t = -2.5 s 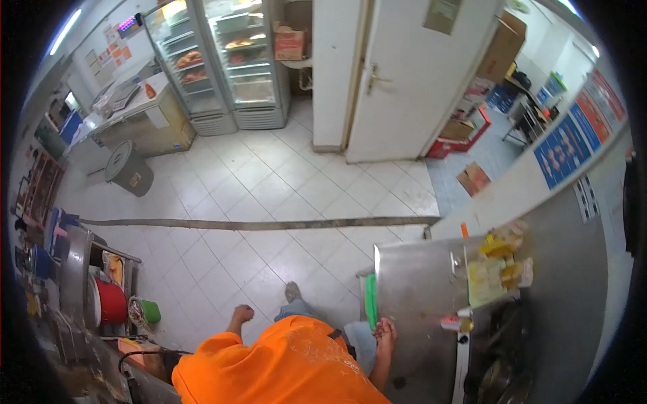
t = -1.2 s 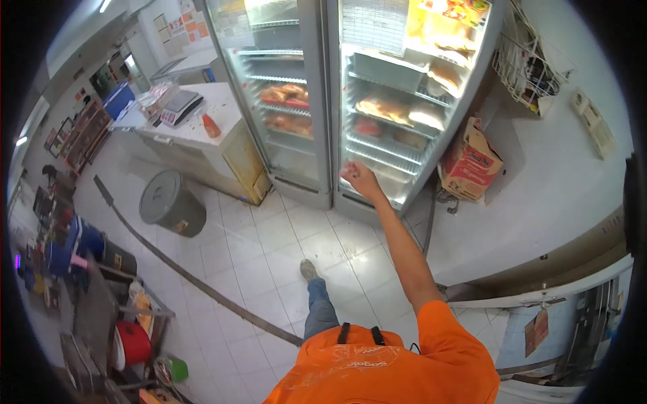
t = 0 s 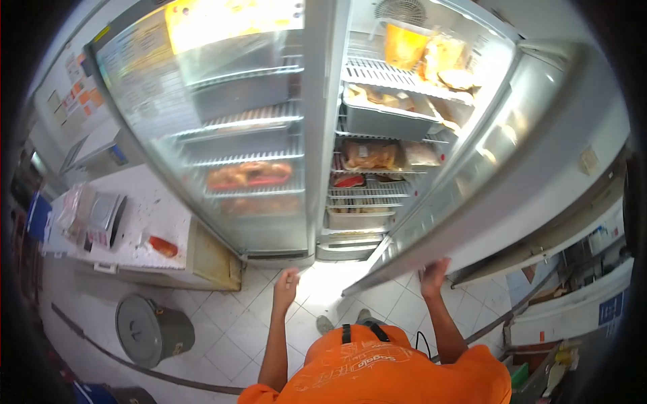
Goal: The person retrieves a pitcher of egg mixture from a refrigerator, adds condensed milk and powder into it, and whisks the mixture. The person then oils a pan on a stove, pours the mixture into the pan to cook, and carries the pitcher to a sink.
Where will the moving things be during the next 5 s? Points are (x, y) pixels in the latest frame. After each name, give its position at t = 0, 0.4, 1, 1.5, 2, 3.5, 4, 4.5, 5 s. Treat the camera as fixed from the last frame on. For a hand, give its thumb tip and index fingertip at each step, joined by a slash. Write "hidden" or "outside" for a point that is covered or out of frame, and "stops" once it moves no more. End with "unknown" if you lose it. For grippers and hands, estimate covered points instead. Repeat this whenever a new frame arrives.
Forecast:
glass refrigerator door: (485, 177) (521, 198) (519, 183) (513, 183) (512, 193) (488, 235) (488, 235) hidden hidden
plastic pitcher of egg mixture: (406, 44) (406, 44) (406, 44) (406, 43) (414, 44) (445, 364) (510, 403) (538, 398) (545, 396)
clear plastic wrap: hidden (408, 26) (408, 26) (408, 25) (419, 24) (444, 362) (508, 402) (536, 398) (543, 396)
left hand: (297, 277)/(296, 271) (396, 101)/(398, 96) (370, 11)/(367, 20) (378, 15)/(368, 27) (389, 16)/(376, 25) (425, 347)/(418, 343) (513, 383)/(508, 388) (544, 382)/(540, 385) (551, 383)/(547, 384)
right hand: (441, 256)/(435, 246) (520, 293)/(514, 279) (529, 284)/(524, 271) (529, 289)/(524, 275) (515, 304)/(511, 288) (478, 377)/(459, 368) outside outside (544, 403)/(542, 403)

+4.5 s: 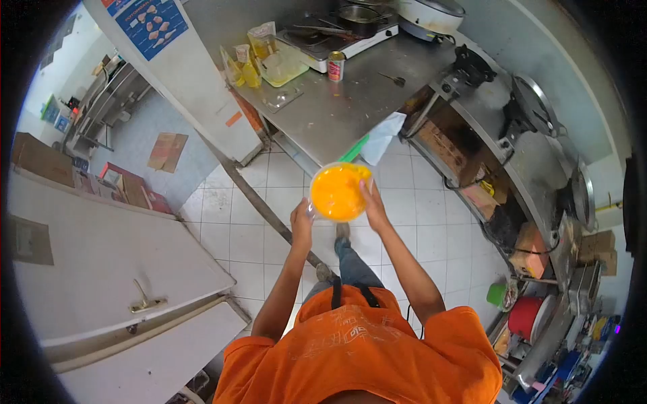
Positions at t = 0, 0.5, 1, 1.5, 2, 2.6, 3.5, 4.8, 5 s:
plastic pitcher of egg mixture: (340, 192) (328, 101) (322, 77) (319, 62) (315, 84) (303, 82) (228, 82) hidden hidden
clear plastic wrap: (340, 189) (327, 103) (323, 85) (317, 77) (334, 74) (310, 63) hidden (77, 170) (63, 183)
left hand: (301, 198)/(309, 200) (300, 106)/(304, 109) (298, 74)/(302, 79) (305, 64)/(309, 69) (304, 105)/(298, 104) (295, 109)/(295, 105) (136, 130)/(138, 130) (109, 154)/(112, 152) (100, 153)/(103, 150)
right hand: (361, 181)/(360, 171) (346, 91)/(343, 92) (338, 81)/(338, 84) (315, 89)/(323, 80) (344, 67)/(347, 69) (316, 40)/(319, 41) (197, 139)/(200, 139) (69, 175)/(70, 175) (57, 185)/(57, 185)

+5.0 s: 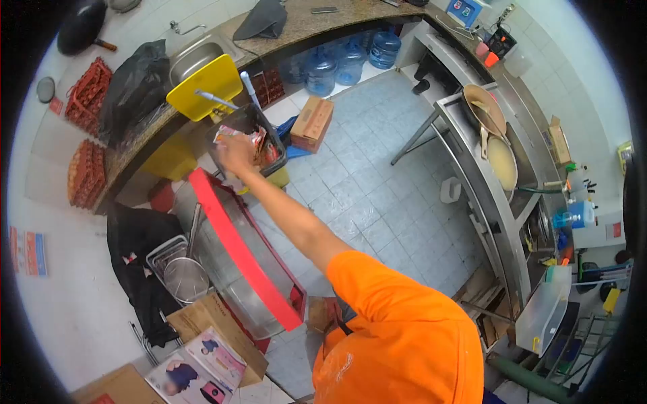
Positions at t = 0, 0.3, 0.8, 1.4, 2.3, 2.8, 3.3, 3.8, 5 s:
clear plastic wrap: (234, 176) (225, 134) hidden hidden hidden hidden hidden hidden hidden
left hand: (304, 353)/(309, 355) (318, 344)/(324, 345) (368, 354)/(371, 350) (454, 349)/(452, 347) (481, 375)/(478, 377) (467, 398)/(465, 396) outside outside outside
right hand: (220, 144)/(223, 140) (222, 134)/(218, 121) (426, 244)/(422, 242) (370, 257)/(358, 254) (414, 397)/(414, 396) outside unknown

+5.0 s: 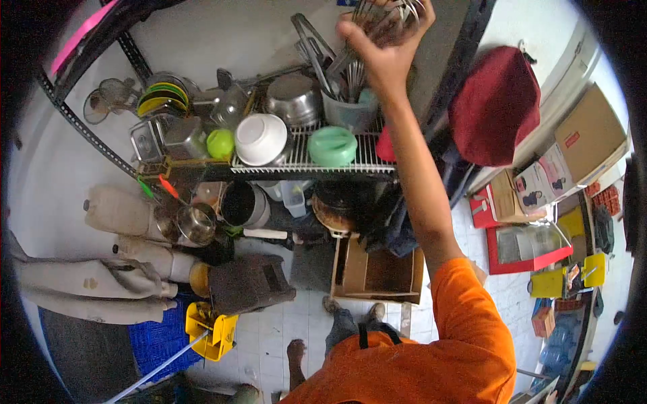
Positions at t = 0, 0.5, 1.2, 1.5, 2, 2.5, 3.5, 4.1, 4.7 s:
metal balloon whisk: (385, 24) (452, 261) (540, 255) (541, 203) (531, 96) (496, 42) (382, 20) (343, 31) (326, 28)
left hand: (298, 340)/(301, 339) (340, 342)/(340, 340) (437, 295)/(437, 295) (443, 267)/(441, 270) (459, 170)/(459, 170) (453, 151)/(453, 153) (406, 82)/(405, 84) (414, 78)/(414, 81) (344, 49)/(341, 50)
right hand: (334, 37)/(384, 7) (443, 269)/(441, 266) (540, 257)/(535, 258) (545, 210)/(538, 208) (537, 104)/(532, 104) (501, 47)/(501, 48) (390, 21)/(384, 18) (341, 27)/(335, 29) (311, 45)/(305, 45)

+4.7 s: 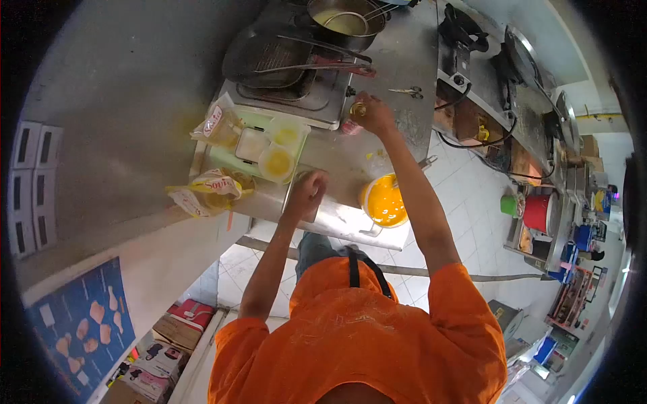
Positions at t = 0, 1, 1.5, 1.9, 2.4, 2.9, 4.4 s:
small red-labelled tin can: (354, 120) (353, 148) (360, 168) (375, 184) (379, 200) (348, 189) (352, 167)
round gold can lid: (359, 110) (376, 145) hidden hidden hidden hidden hidden
small measuring spoon: hidden (351, 140) (369, 172) (391, 194) (396, 213) (402, 217) (369, 174)
left hand: (325, 186)/(322, 178) (370, 147)/(352, 125) (382, 181)/(375, 148) (395, 202)/(401, 177) (396, 220)/(409, 202) (365, 211)/(371, 189) (362, 179)/(357, 152)
right hand: (353, 114)/(361, 103) (374, 137)/(374, 129) (380, 171)/(380, 165) (409, 200)/(406, 196) (416, 219)/(412, 215) (418, 234)/(417, 229) (389, 184)/(390, 179)

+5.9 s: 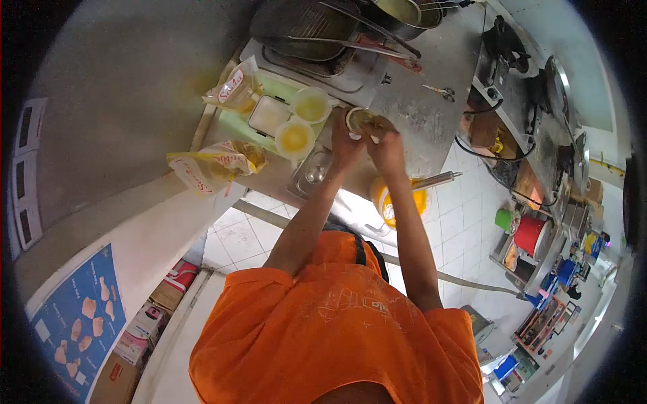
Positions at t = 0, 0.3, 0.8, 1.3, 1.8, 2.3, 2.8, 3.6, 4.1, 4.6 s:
square container of white powder: (268, 115) (268, 115) (261, 115) (262, 96) (338, 201) (333, 201) (336, 196) (336, 204) (357, 200) (404, 210)
clear square clip lid: (268, 114) (268, 114) (260, 114) (261, 95) (338, 201) (335, 203) (337, 199) (355, 175) hidden hidden
small translucent plastic spoon: hidden hidden hidden hidden hidden hidden hidden hidden (365, 215) (418, 231)
left hand: (367, 129)/(352, 111) (365, 127)/(351, 110) (322, 197)/(322, 190) (308, 191)/(309, 189) (311, 214)/(316, 212) (320, 217)/(321, 215) (327, 215)/(320, 210) (341, 227)/(330, 195) (359, 230)/(357, 191) (398, 240)/(414, 205)
right hand: (366, 133)/(365, 125) (358, 137)/(358, 126) (259, 134)/(266, 93) (257, 122)/(275, 67) (327, 222)/(348, 178) (345, 195)/(345, 185) (352, 185)/(352, 181) (345, 212)/(347, 209) (363, 218)/(367, 214) (424, 244)/(427, 236)

